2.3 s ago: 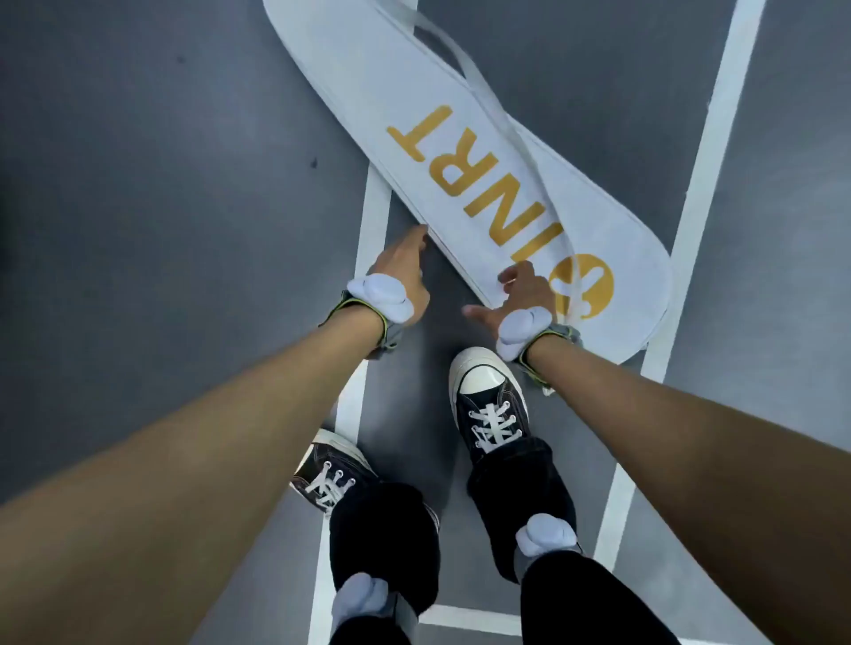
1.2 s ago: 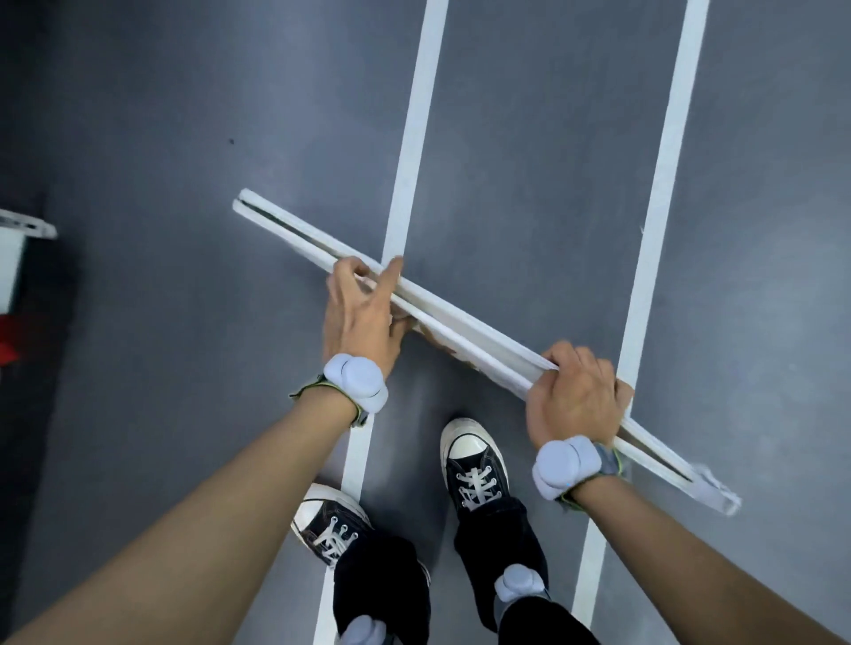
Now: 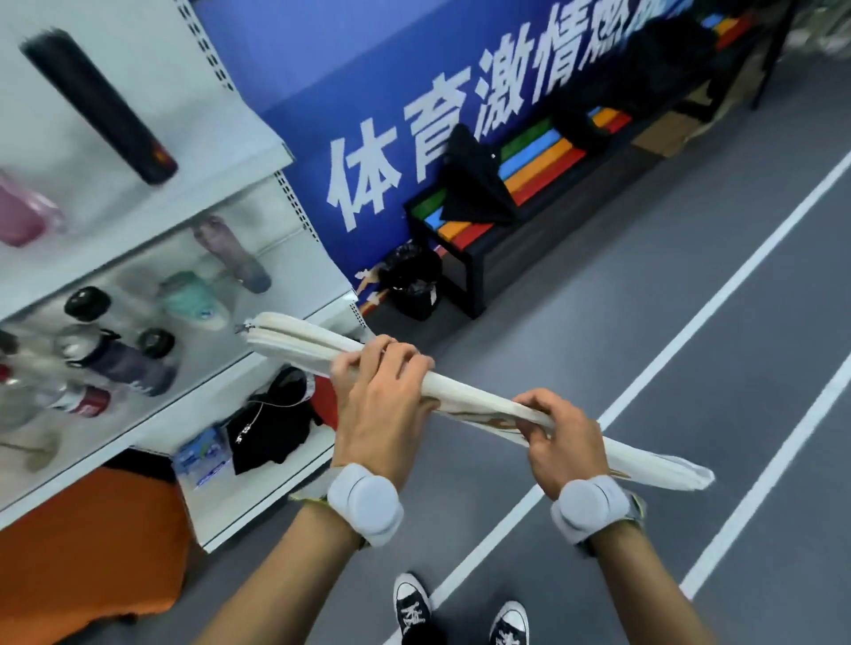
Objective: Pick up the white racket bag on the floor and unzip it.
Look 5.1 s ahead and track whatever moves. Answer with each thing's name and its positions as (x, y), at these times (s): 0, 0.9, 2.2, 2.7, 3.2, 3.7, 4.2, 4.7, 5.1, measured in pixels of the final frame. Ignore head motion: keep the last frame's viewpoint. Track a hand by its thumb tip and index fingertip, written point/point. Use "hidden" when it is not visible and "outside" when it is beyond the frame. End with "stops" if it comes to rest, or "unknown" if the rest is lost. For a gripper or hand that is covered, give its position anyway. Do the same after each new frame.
white racket bag with gold lettering: (472, 404) (108, 494) outside outside outside outside outside outside outside
left hand: (438, 400)/(432, 371) outside outside outside outside outside outside outside outside
right hand: (535, 433)/(513, 416) (120, 464)/(79, 463) outside outside outside (47, 385)/(58, 400) outside outside (35, 335)/(30, 345)

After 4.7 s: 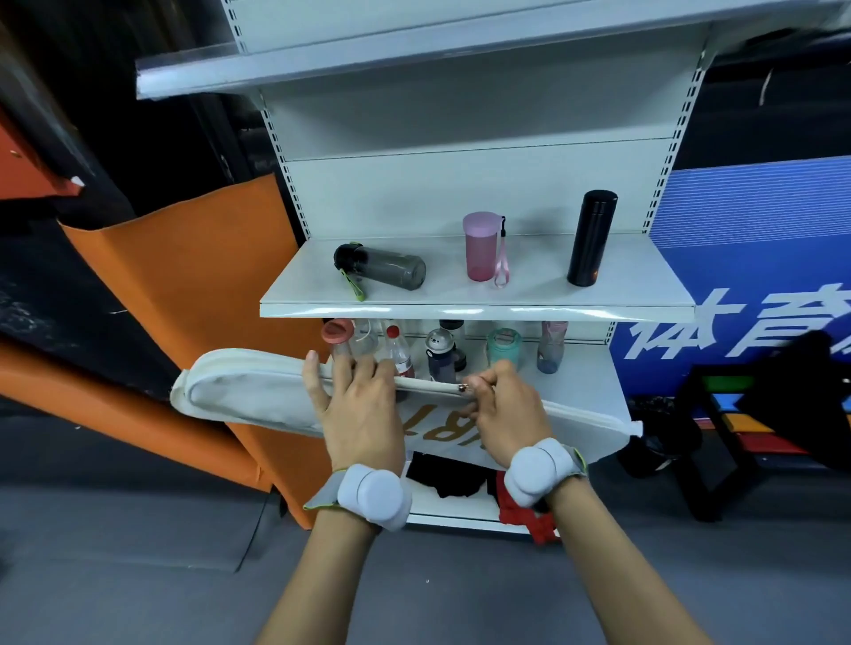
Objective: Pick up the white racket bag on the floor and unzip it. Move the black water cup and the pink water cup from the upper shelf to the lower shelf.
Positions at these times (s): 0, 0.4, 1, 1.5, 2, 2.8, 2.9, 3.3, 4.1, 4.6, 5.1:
white racket bag with gold lettering: (419, 406) (397, 402) (432, 422) (441, 414) (495, 407) (672, 428) (670, 425) (647, 380) (680, 326) (729, 295) (709, 228)
tall black thermos cup: (592, 238) (592, 238) (592, 238) (592, 238) (592, 238) (592, 238) (592, 238) (592, 238) (601, 236) (649, 146) (568, 128)
left hand: (367, 402)/(386, 390) (317, 398)/(323, 386) (410, 415)/(418, 411) (417, 416)/(436, 391) (485, 413)/(507, 391) (594, 398)/(606, 388) (594, 397)/(608, 387) (649, 339)/(626, 337) (622, 221)/(617, 187) (670, 154)/(669, 97) (603, 127)/(590, 71)
right hand: (475, 375)/(478, 386) (529, 375)/(530, 382) (492, 378)/(492, 390) (631, 364)/(633, 369) (741, 393)/(744, 400) (744, 434)/(734, 419) (736, 433)/(728, 414) (686, 373)/(665, 358) (709, 319)/(694, 309) (759, 284)/(742, 270) (714, 205)/(703, 182)

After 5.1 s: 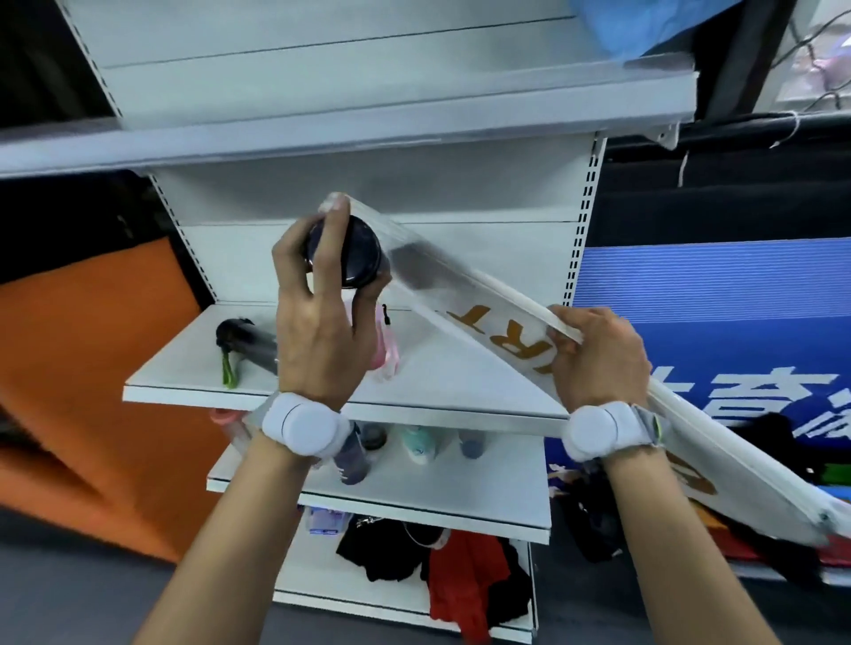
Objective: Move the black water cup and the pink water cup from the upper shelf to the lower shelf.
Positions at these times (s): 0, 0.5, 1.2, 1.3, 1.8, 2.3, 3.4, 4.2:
white racket bag with gold lettering: (558, 359) (494, 279) (452, 316) (450, 318) (449, 330) (439, 330) (425, 331) (425, 331)
tall black thermos cup: (347, 255) (251, 287) (252, 332) (259, 337) (292, 351) (296, 350) (469, 472) (490, 471)
left hand: (371, 264)/(333, 204) (271, 295)/(237, 243) (264, 341)/(242, 295) (273, 347)/(253, 301) (305, 363)/(288, 318) (311, 364)/(293, 317) (417, 413)/(415, 394) (413, 403)/(415, 396)
right hand: (564, 332)/(552, 303) (447, 257)/(432, 228) (408, 311)/(393, 298) (404, 313)/(392, 300) (391, 333)/(399, 340) (393, 346)/(385, 343) (451, 489)/(468, 470) (476, 484)/(498, 479)

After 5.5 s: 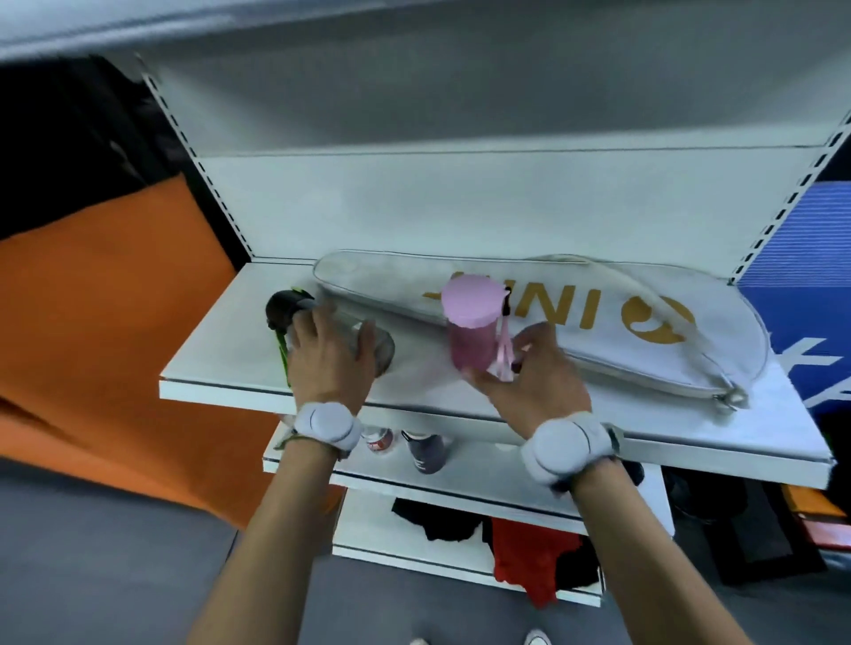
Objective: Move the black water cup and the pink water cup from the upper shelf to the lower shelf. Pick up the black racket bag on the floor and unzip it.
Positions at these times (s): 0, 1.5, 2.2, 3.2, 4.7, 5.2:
pink water cup with strap: (473, 322) (450, 375) (511, 499) (548, 474) stops
smoky bottle with black lid and green strap: (332, 331) (397, 398) (442, 479) (473, 462) (489, 447) (489, 447)
left hand: (368, 325)/(330, 313) (371, 345)/(323, 311) (454, 518)/(437, 448) (496, 476)/(467, 439) outside outside
right hand: (463, 368)/(514, 346) (415, 388)/(467, 328) (489, 521)/(525, 468) (530, 485)/(565, 463) outside outside

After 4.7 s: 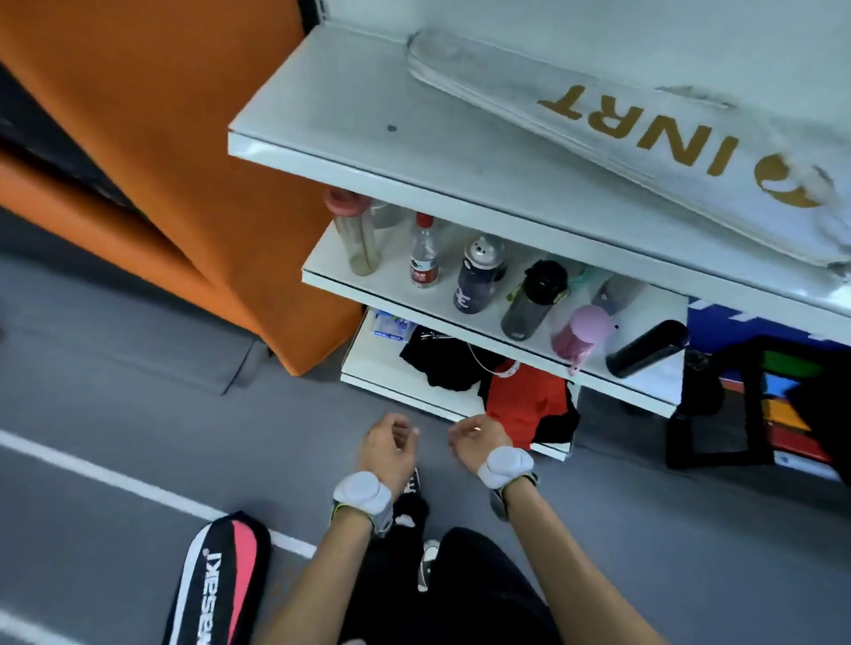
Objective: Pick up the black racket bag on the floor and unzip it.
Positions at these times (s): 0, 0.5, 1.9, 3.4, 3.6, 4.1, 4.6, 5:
black and pink Kawasaki racket bag: (215, 592) (215, 592) (215, 592) (214, 629) (192, 634) outside outside outside
left hand: (415, 430)/(410, 427) outside outside outside outside outside outside outside
right hand: (453, 432)/(452, 432) (319, 598)/(325, 596) outside outside outside outside outside outside

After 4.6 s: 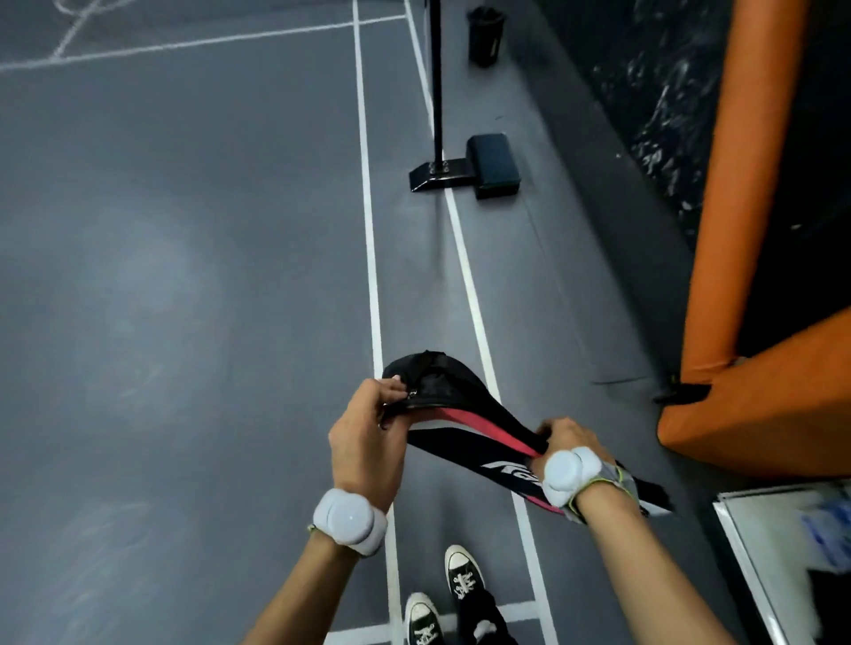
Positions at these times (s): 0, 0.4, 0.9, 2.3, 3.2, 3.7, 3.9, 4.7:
black and pink Kawasaki racket bag: (492, 446) (649, 482) outside hidden outside outside outside outside
left hand: (402, 413)/(401, 405) (587, 421)/(630, 425) outside unknown
right hand: (544, 460)/(534, 444) (692, 528)/(699, 511) outside unknown

